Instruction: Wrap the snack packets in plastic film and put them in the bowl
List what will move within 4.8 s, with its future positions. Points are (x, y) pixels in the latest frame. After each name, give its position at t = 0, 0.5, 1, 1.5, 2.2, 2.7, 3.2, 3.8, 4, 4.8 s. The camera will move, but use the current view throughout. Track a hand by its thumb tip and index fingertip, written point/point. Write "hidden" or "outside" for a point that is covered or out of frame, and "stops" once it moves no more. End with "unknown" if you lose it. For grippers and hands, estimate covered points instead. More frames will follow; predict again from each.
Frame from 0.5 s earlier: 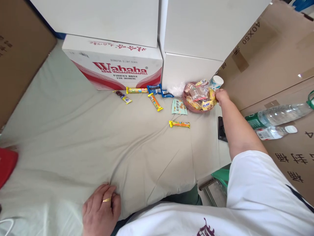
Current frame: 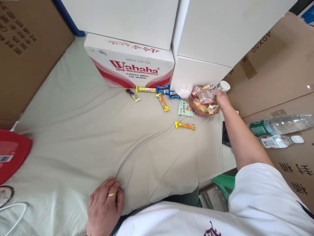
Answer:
clear plastic film sheet: (184, 90) (185, 91) (199, 137) (157, 160) (161, 172) (154, 169) (151, 178) (146, 170) (139, 177) (141, 181)
left hand: (117, 188)/(121, 183) (118, 188)/(121, 184) (120, 192)/(121, 190) (151, 170)/(147, 167) (145, 180)/(146, 177) (136, 181)/(139, 176) (118, 190)/(119, 189) (129, 202)/(129, 206) (118, 212)/(116, 216) (140, 188)/(140, 184)
right hand: (219, 87)/(215, 90) (183, 87)/(186, 88) (189, 142)/(189, 140) (161, 171)/(161, 173) (165, 165)/(168, 162) (173, 156)/(168, 151) (179, 158)/(180, 151) (155, 167)/(158, 160) (155, 165)/(157, 164) (149, 178)/(151, 173)

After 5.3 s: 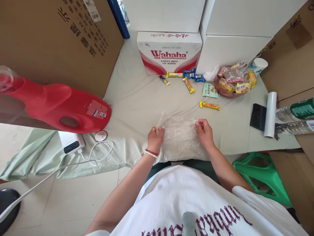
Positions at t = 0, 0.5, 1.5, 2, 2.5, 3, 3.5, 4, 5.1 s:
yellow-orange snack bar: (188, 85) (188, 85) (186, 82) (206, 102) (169, 72) (179, 94) (170, 127) (168, 125) (171, 129)
yellow-orange snack bar: (210, 106) (210, 106) (210, 106) (205, 102) (167, 72) (175, 94) (170, 130) (168, 129) (171, 133)
left hand: (163, 126)/(159, 132) (162, 133)/(167, 131) (166, 136)/(166, 124) (166, 136)/(166, 123) (165, 136)/(166, 124) (166, 136)/(167, 124) (167, 138)/(163, 120) stops
right hand: (197, 122)/(197, 123) (195, 120)/(195, 116) (187, 89)/(191, 85) (213, 109)/(211, 103) (171, 82)/(173, 79) (185, 103)/(185, 101) (180, 132)/(176, 127) (172, 132)/(172, 122) (177, 133)/(175, 128)

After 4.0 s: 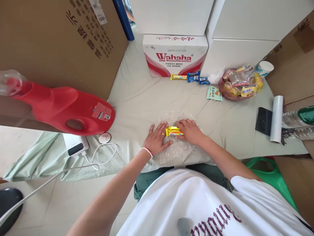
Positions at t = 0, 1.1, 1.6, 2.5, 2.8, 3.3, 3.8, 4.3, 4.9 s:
clear plastic film sheet: (178, 138) (178, 138) (178, 138) (181, 128) (181, 129) (184, 131) (183, 131) (179, 133) (179, 131)
yellow-orange snack bar: (173, 129) (176, 133) (184, 127) (184, 127) (184, 127) (184, 127) (185, 127) (183, 129) (181, 129)
yellow-orange snack bar: (174, 134) (176, 137) (187, 140) (187, 140) (187, 140) (187, 140) (186, 136) (180, 139) (179, 138)
small brown and yellow snack packet: (169, 82) (169, 82) (169, 82) (169, 82) (169, 82) (169, 82) (181, 130) (178, 132) (177, 131)
left hand: (171, 141)/(169, 125) (172, 142)/(169, 125) (155, 148)/(164, 137) (153, 136)/(155, 130) (178, 145)/(187, 138) (177, 129)/(178, 127) (174, 125)/(174, 125) (165, 131)/(166, 133) (164, 132)/(166, 130)
right hand: (176, 136)/(177, 126) (181, 136)/(180, 131) (190, 143)/(185, 134) (184, 117)/(182, 107) (181, 118)/(180, 116) (185, 119)/(185, 120) (185, 121)/(181, 122) (184, 139)/(176, 139) (184, 138)/(175, 138)

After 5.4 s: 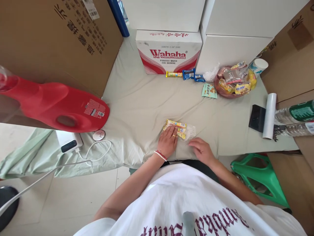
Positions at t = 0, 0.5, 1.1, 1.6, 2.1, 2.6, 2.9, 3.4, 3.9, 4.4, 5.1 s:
clear plastic film sheet: (180, 130) (181, 131) (180, 130) (179, 131) (177, 129) (181, 131) (177, 129) (172, 127) (173, 125) (175, 131) hidden
yellow-orange snack bar: (177, 124) (177, 124) (176, 124) (175, 124) (175, 123) (176, 124) (175, 124) (170, 123) (173, 123) (179, 130) hidden
yellow-orange snack bar: (180, 134) (180, 135) (179, 135) (178, 135) (179, 135) (179, 135) (179, 135) (177, 136) (174, 135) (171, 133) hidden
left hand: (176, 136)/(178, 128) (176, 136)/(178, 127) (176, 136)/(178, 128) (176, 136)/(178, 128) (177, 136)/(178, 128) (176, 136)/(178, 128) (176, 136)/(178, 128) (175, 136)/(179, 129) (168, 141)/(167, 122) (171, 130)/(169, 126) (157, 139)/(154, 132)
right hand: (195, 143)/(188, 143) (192, 125)/(192, 132) (193, 134)/(196, 134) (188, 137)/(191, 136) (185, 131)/(186, 130) (200, 125)/(200, 128) (188, 131)/(190, 131) (178, 124)/(177, 126) (171, 133)/(169, 129) (180, 126)/(177, 128) unknown

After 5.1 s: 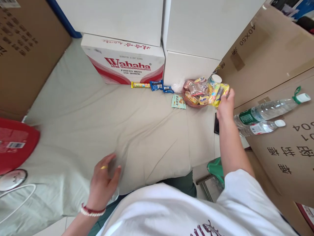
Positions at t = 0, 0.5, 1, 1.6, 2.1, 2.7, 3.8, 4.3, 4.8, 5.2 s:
clear plastic film sheet: (178, 87) (178, 87) (178, 87) (178, 87) (178, 87) (174, 87) (150, 162) (144, 154) (130, 173) (144, 165)
left hand: (119, 166)/(115, 156) (115, 175)/(115, 163) (113, 175)/(114, 163) (114, 176)/(117, 165) (114, 176)/(116, 167) (113, 176)/(115, 167) (145, 166)/(146, 165) (117, 161)/(117, 163) (105, 160)/(107, 163) (134, 165)/(134, 151)

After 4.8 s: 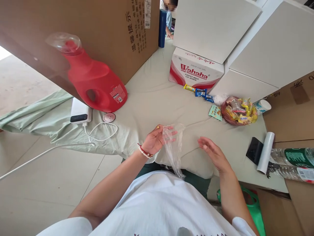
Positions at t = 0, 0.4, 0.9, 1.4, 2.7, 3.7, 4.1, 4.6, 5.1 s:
clear plastic film sheet: (174, 144) (181, 146) (188, 145) (195, 119) (190, 132) (178, 136) (178, 137) (177, 135) (178, 139)
left hand: (164, 127)/(162, 130) (179, 140)/(176, 132) (171, 136)/(167, 135) (168, 124)/(171, 114) (184, 126)/(179, 128) (163, 115)/(162, 117) (170, 127)/(172, 121) (167, 129)/(166, 116) (167, 129)/(166, 116)
right hand: (199, 149)/(197, 142) (187, 136)/(186, 140) (210, 134)/(208, 137) unknown

